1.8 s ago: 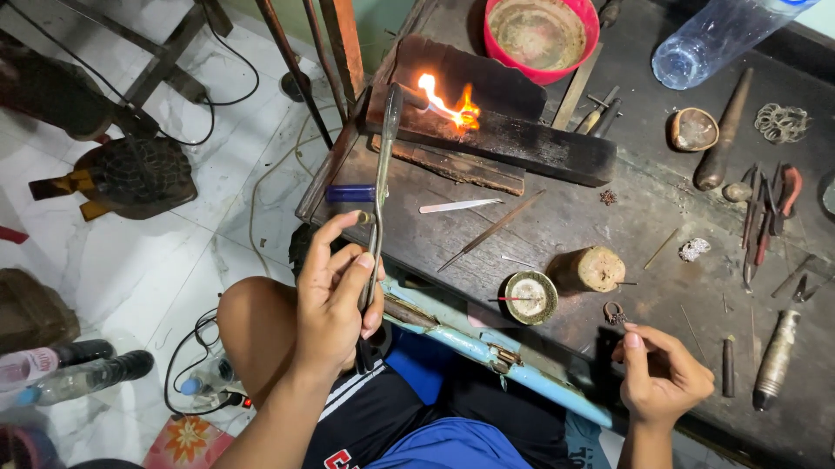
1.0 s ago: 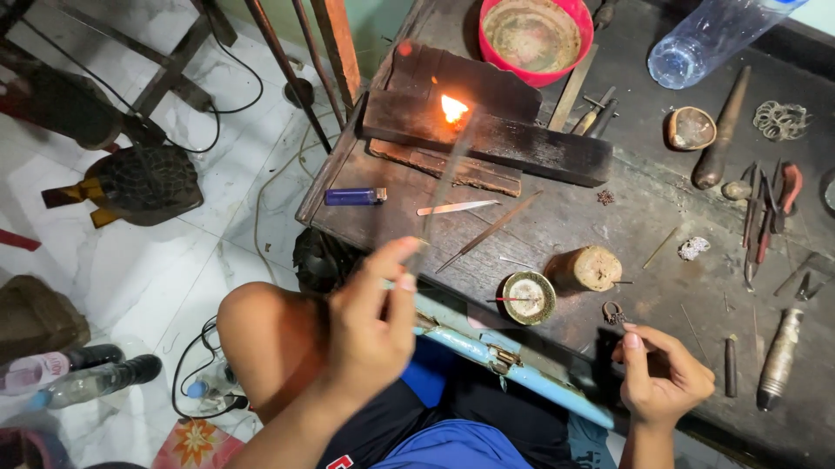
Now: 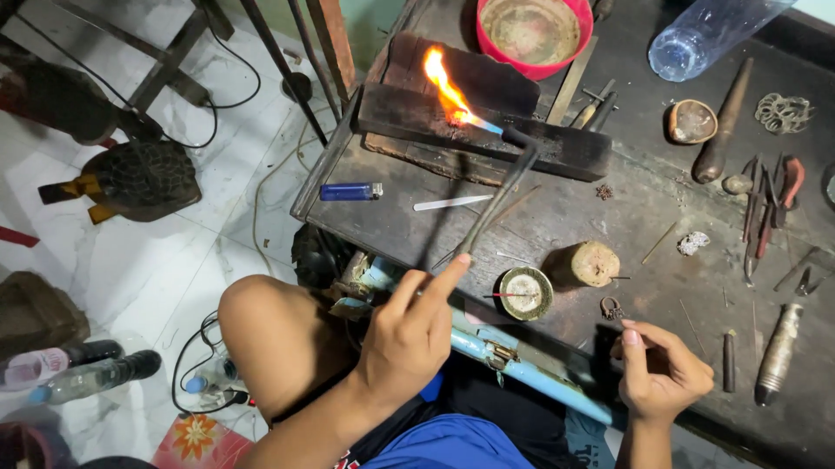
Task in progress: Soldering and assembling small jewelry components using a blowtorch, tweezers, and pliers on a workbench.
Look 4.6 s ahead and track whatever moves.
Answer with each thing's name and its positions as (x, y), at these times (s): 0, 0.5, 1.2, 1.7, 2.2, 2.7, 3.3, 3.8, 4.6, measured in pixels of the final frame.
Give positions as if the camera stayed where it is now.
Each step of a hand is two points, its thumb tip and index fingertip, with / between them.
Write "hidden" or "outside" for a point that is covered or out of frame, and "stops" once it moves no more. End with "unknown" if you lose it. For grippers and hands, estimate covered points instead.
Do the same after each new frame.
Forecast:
metal blowtorch with black hose: (471, 240) (404, 232) (406, 228) (411, 231) (407, 225) (345, 134) (344, 120) (346, 119) (341, 114)
left hand: (434, 296)/(463, 261) (391, 272)/(389, 237) (392, 270)/(394, 234) (397, 271)/(402, 236) (392, 264)/(396, 228) (312, 163)/(333, 119) (309, 143)/(335, 105) (310, 142)/(338, 101) (302, 146)/(330, 92)

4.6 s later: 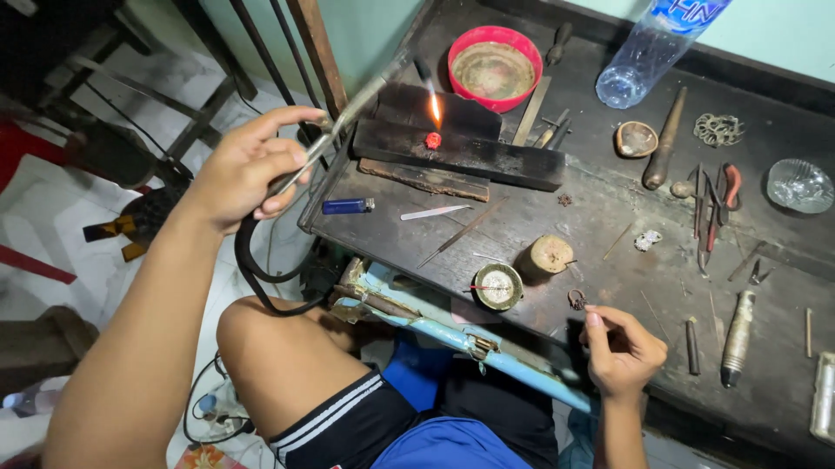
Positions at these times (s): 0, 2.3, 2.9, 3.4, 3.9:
left hand: (302, 157)/(324, 118) outside outside (411, 229)/(417, 216) (405, 200)/(412, 196)

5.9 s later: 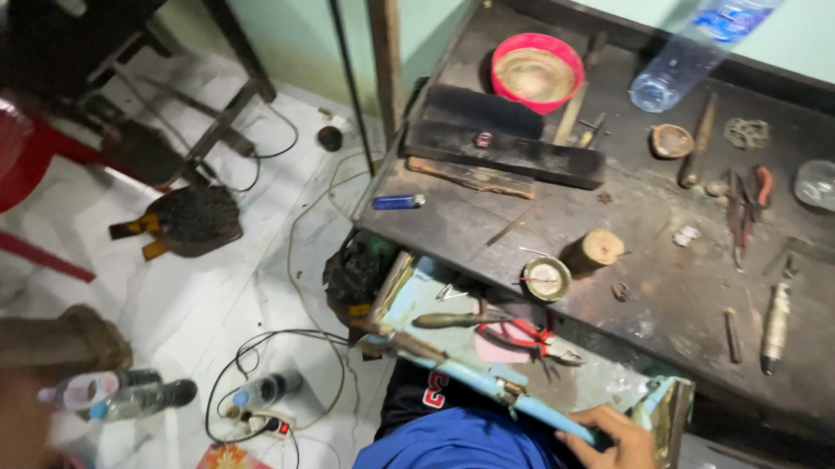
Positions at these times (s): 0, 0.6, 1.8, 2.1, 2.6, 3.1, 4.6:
ornate metal ring: (483, 139) (482, 140) (489, 131) (538, 191) (548, 212) (543, 230) (537, 196)
silver tweezers: hidden (468, 137) (476, 117) (515, 174) (557, 233) (557, 244) (538, 215)
light blue drawer: (509, 388) (492, 426) stops
left hand: (98, 376)/(97, 354) (458, 134)/(466, 132) (474, 120)/(471, 126) (510, 174)/(513, 175) (559, 243)/(563, 246) (561, 244)/(558, 251) (539, 222)/(547, 226)
right hand: (560, 431)/(566, 422) (544, 450)/(540, 454) (560, 415)/(562, 401) (582, 411)/(578, 391) (613, 364)/(612, 368) (617, 360)/(616, 365) (620, 360)/(620, 369)

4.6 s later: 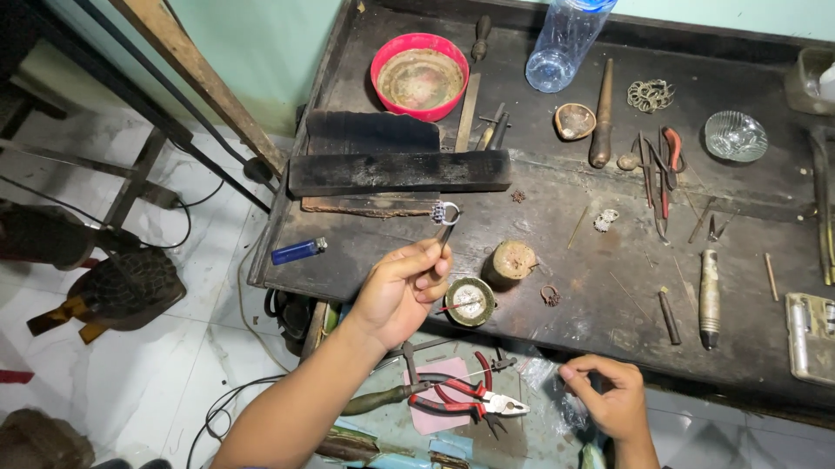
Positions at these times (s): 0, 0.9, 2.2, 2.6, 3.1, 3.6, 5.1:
ornate metal ring: (445, 212) (423, 87) (417, 78) (417, 40) (411, 95) (462, 257) (147, 168)
silver tweezers: (444, 238) hidden hidden (404, 39) (415, 138) (430, 264) (399, 258)
left hand: (439, 251)/(447, 255) (396, 89)/(398, 88) (391, 81)/(393, 69) (383, 33)/(387, 31) (383, 105)/(372, 111) (417, 279)/(414, 288) (252, 158)/(259, 163)
right hand: (563, 369)/(565, 378) (561, 363)/(562, 377) (561, 365)/(560, 379) (561, 365)/(560, 378) (561, 369)/(560, 382) (483, 300)/(499, 276) (569, 276)/(579, 255)

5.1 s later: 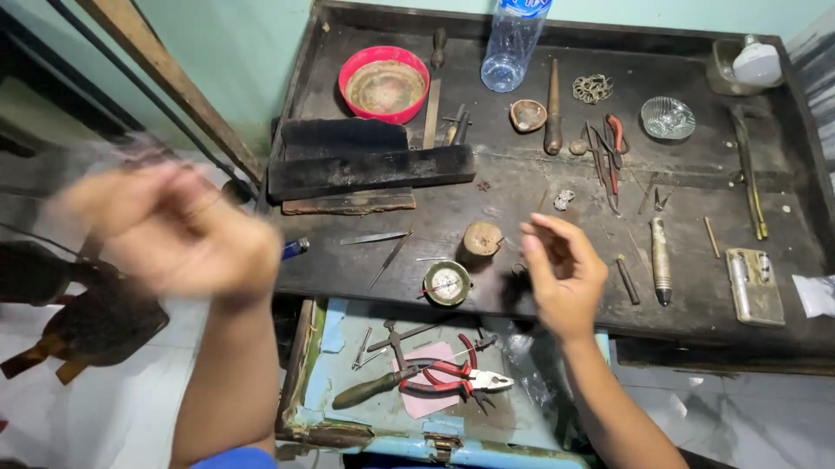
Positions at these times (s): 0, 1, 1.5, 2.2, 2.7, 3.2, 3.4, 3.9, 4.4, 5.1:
ornate metal ring: (146, 151) (445, 226) (497, 220) (512, 244) (511, 249) (506, 237) (512, 254) (524, 244) (517, 239) (506, 245)
ornate metal ring: (519, 270) (532, 259) (528, 228) (531, 246) (537, 246) (526, 272) stops
left hand: (236, 141)/(243, 145) (445, 239)/(445, 241) (502, 238)/(477, 209) (511, 257)/(480, 243) (507, 257)/(482, 248) (503, 256)/(469, 225) (494, 250)/(499, 245) (444, 259)/(456, 245) (490, 370)/(458, 370) (485, 372)/(454, 370)
right hand: (528, 240)/(534, 220) (527, 272)/(535, 251) (541, 231)/(534, 211) (522, 263)/(556, 218) (525, 261)/(561, 217) (523, 288)/(531, 253) (529, 270)/(541, 237) (512, 264)/(531, 247) (512, 256)/(537, 219) (502, 259)/(533, 214)

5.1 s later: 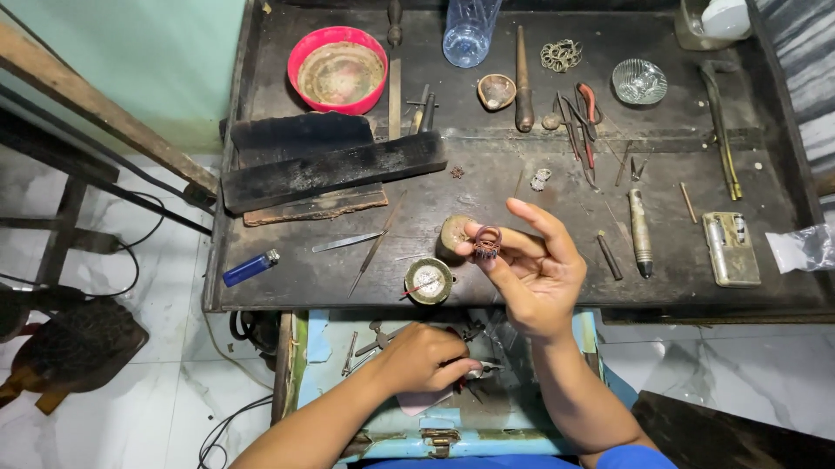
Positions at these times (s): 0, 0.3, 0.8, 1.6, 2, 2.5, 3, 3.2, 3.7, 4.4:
ornate metal ring: (487, 242) (487, 244) (499, 249) (504, 245) (505, 243) (504, 241) (502, 229) (501, 230) (515, 219) (503, 260)
left hand: (477, 363)/(446, 364) (474, 358)/(443, 360) (470, 353)/(456, 355) (471, 351)/(461, 353) (470, 351)/(461, 352) (469, 350)/(460, 352) (470, 350)/(458, 353) (471, 351)/(457, 355) (468, 350)/(456, 357) (454, 389)/(449, 365)
right hand: (485, 257)/(512, 207) (485, 260)/(506, 216) (485, 262)/(505, 229) (491, 256)/(533, 201) (490, 256)/(535, 200) (489, 254)/(525, 212) (487, 242)/(517, 208) (484, 242)/(517, 210) (501, 230)/(538, 205) (497, 270)/(532, 244)

